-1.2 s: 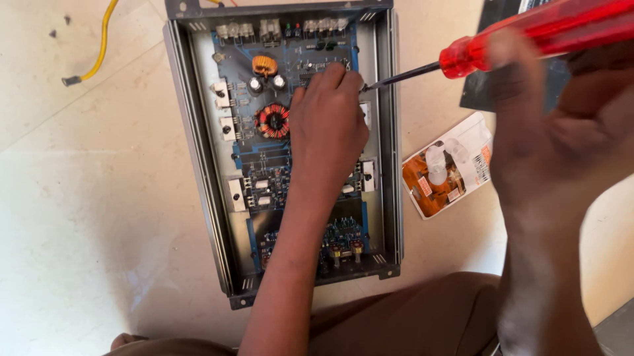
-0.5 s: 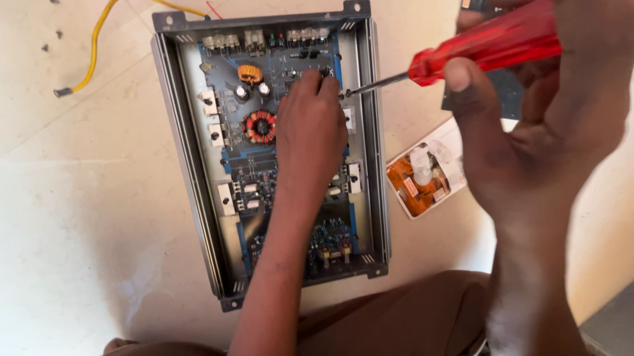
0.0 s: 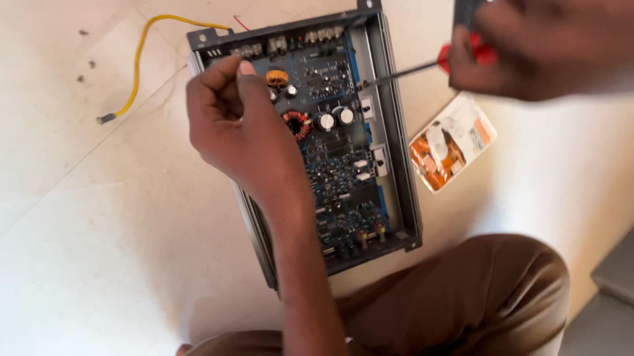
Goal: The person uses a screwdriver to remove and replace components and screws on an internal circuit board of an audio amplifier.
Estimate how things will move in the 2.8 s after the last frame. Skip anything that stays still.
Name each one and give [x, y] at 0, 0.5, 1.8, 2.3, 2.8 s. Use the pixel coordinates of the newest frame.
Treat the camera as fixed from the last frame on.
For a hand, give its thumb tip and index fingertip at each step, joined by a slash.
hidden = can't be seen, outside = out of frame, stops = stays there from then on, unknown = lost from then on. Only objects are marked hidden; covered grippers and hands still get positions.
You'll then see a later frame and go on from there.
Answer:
red-handled screwdriver: [458, 57] hidden [427, 165] [413, 124] [422, 103]
open audio amplifier with circuit board: [307, 143] [307, 143] [307, 143] [294, 128] [288, 99]
left hand: [239, 52]/[241, 49] [246, 160]/[254, 153] [246, 197]/[201, 179] [234, 194]/[217, 184] [214, 147]/[191, 148]

